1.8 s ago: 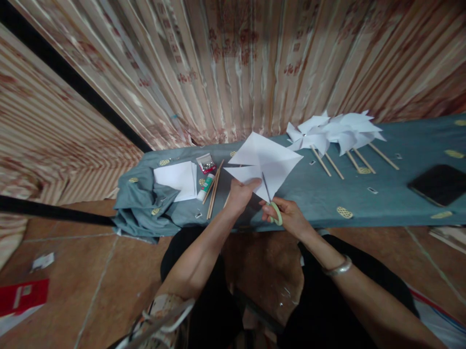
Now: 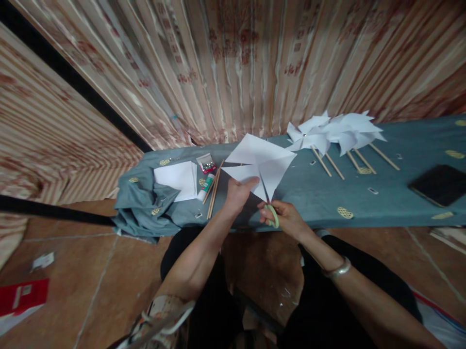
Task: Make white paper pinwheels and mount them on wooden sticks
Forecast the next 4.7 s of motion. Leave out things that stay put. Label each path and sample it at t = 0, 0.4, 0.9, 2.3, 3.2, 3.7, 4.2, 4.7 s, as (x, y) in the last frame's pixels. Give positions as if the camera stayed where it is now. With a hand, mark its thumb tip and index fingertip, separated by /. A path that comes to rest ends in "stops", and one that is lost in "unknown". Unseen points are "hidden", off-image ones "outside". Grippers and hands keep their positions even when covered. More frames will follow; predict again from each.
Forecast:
white paper square with diagonal cuts: (259, 165) (252, 164) (277, 191) (260, 171) (249, 159) stops
green-handled scissors: (269, 206) (283, 202) (316, 182) (292, 184) (277, 208) stops
left hand: (259, 180)/(256, 178) (253, 179)/(248, 173) (265, 206)/(261, 194) (270, 188)/(261, 176) (257, 177)/(250, 171) (257, 177)/(249, 170) (258, 178)/(249, 172) (258, 179)/(249, 167)
right hand: (259, 212)/(259, 212) (274, 200)/(272, 204) (309, 177)/(297, 184) (282, 181)/(281, 187) (271, 213)/(265, 215) (269, 216)/(266, 215) stops

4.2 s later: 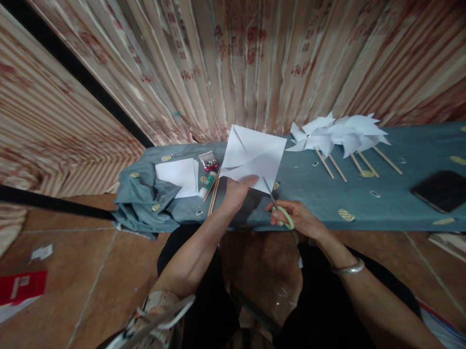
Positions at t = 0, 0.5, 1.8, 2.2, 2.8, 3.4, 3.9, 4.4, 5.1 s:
white paper square with diagonal cuts: (253, 158) (253, 160) (261, 166) (261, 166) (262, 167) (262, 168) (256, 166) (252, 166) (271, 179)
green-handled scissors: (278, 207) (277, 207) (279, 205) (279, 205) (279, 206) (279, 205) (277, 211) (311, 201) (308, 186)
left hand: (260, 176)/(252, 171) (261, 177)/(252, 166) (267, 186)/(260, 174) (267, 187)/(261, 176) (268, 187)/(262, 177) (269, 188)/(262, 181) (262, 182)/(255, 177) (249, 180)/(247, 172) (256, 175)/(264, 176)
right hand: (271, 214)/(268, 214) (268, 216)/(269, 213) (268, 213)/(266, 206) (267, 214)/(266, 206) (268, 213)/(267, 209) (267, 214)/(269, 212) (268, 218)/(266, 218) (300, 206)/(296, 206) (290, 192)/(295, 188)

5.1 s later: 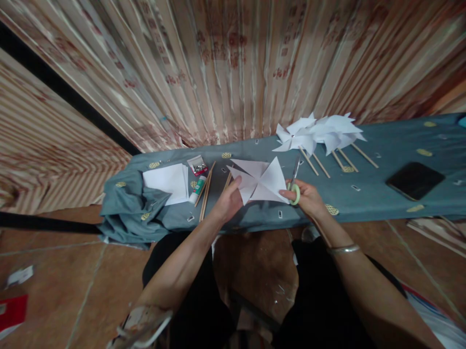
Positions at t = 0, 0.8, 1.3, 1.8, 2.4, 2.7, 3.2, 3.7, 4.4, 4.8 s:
white paper square with diagonal cuts: (258, 181) (232, 164) (235, 162) (240, 164) (241, 165) (240, 165) (239, 165) (246, 168) (248, 171) (249, 172)
green-handled scissors: (293, 185) (269, 197) (266, 209) (266, 210) (265, 210) (264, 210) (264, 209) (266, 208) stops
left hand: (243, 178)/(252, 179) (244, 178)/(234, 166) (245, 178)/(236, 169) (248, 180)/(241, 174) (248, 180)/(241, 176) (247, 179)/(240, 173) (245, 178)/(237, 166) (249, 183)/(243, 174) (252, 187)/(246, 181) (253, 189)/(247, 182)
right hand: (277, 192)/(282, 188) (262, 199)/(258, 200) (260, 215)/(255, 215) (258, 216)/(256, 217) (256, 217)/(256, 217) (256, 219)/(257, 216) (256, 219)/(258, 216) (256, 216)/(257, 215) (255, 216)/(257, 212) (254, 215)/(256, 211)

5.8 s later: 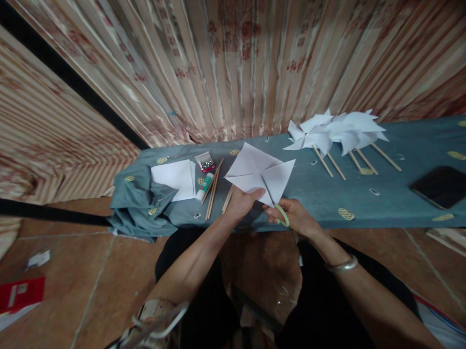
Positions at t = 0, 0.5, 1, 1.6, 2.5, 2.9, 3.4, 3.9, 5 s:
white paper square with diagonal cuts: (260, 173) (259, 173) (252, 169) (271, 188) (270, 191) stops
green-handled scissors: (275, 205) (275, 205) (297, 217) (317, 183) stops
green and white glue stick: (205, 186) (205, 186) (205, 186) (205, 186) (205, 186) (205, 186) (205, 186) (206, 186) (268, 194)
white glue stick cap: (200, 195) (200, 195) (200, 195) (200, 195) (200, 195) (200, 195) (200, 195) hidden (254, 200)
left hand: (265, 190)/(258, 184) (264, 190)/(257, 182) (259, 182)/(251, 172) (280, 203)/(273, 192) (265, 218)/(274, 210) (273, 217)/(276, 210) (274, 218)/(273, 211) (211, 188)/(209, 177) (265, 204)/(262, 197)
right hand: (263, 215)/(266, 213) (262, 214)/(267, 213) (290, 225)/(291, 224) (315, 191)/(326, 181) (286, 204)/(276, 200) (287, 208)/(276, 205) (284, 210)/(276, 208) (283, 210)/(276, 209) (272, 193)/(265, 188)

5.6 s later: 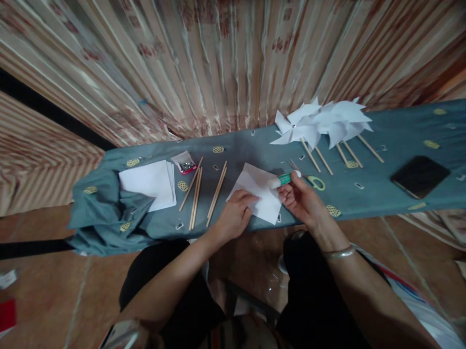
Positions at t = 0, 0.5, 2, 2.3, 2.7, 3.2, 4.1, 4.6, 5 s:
green and white glue stick: (285, 179) hidden (264, 183) (265, 183) (269, 184) (266, 181) (270, 182) (271, 184) (293, 175)
left hand: (248, 207)/(260, 200) (257, 215)/(263, 203) stops

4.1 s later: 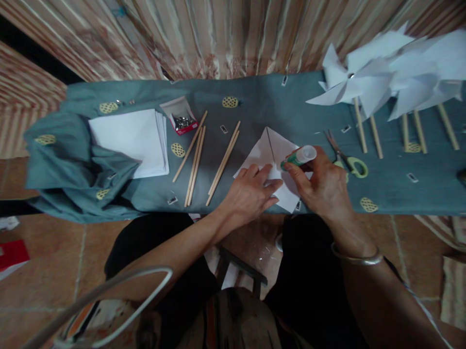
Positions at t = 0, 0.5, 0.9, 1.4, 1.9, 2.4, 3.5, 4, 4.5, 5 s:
green and white glue stick: (298, 158) (298, 160) (338, 151) (314, 163) (295, 170) (290, 172) (214, 152) stops
white glue stick cap: hidden hidden hidden (263, 173) (270, 175) (268, 177) hidden (203, 168) stops
left hand: (275, 199)/(279, 183) (275, 201)/(280, 182) (274, 197)/(282, 173) (262, 184)/(275, 156) (266, 185)/(282, 154) (262, 186)/(281, 160) (219, 167)/(213, 144) (275, 204)/(278, 193) (274, 192)/(274, 189) (270, 188)/(276, 184)
right hand: (286, 165)/(291, 156) (288, 166)/(291, 161) (349, 145)/(340, 153) (322, 160)/(316, 163) (304, 169)/(298, 165) (297, 172)/(291, 167) (297, 176)/(290, 169) (295, 195)/(281, 189) (288, 189)/(286, 189) (283, 180)/(282, 180)

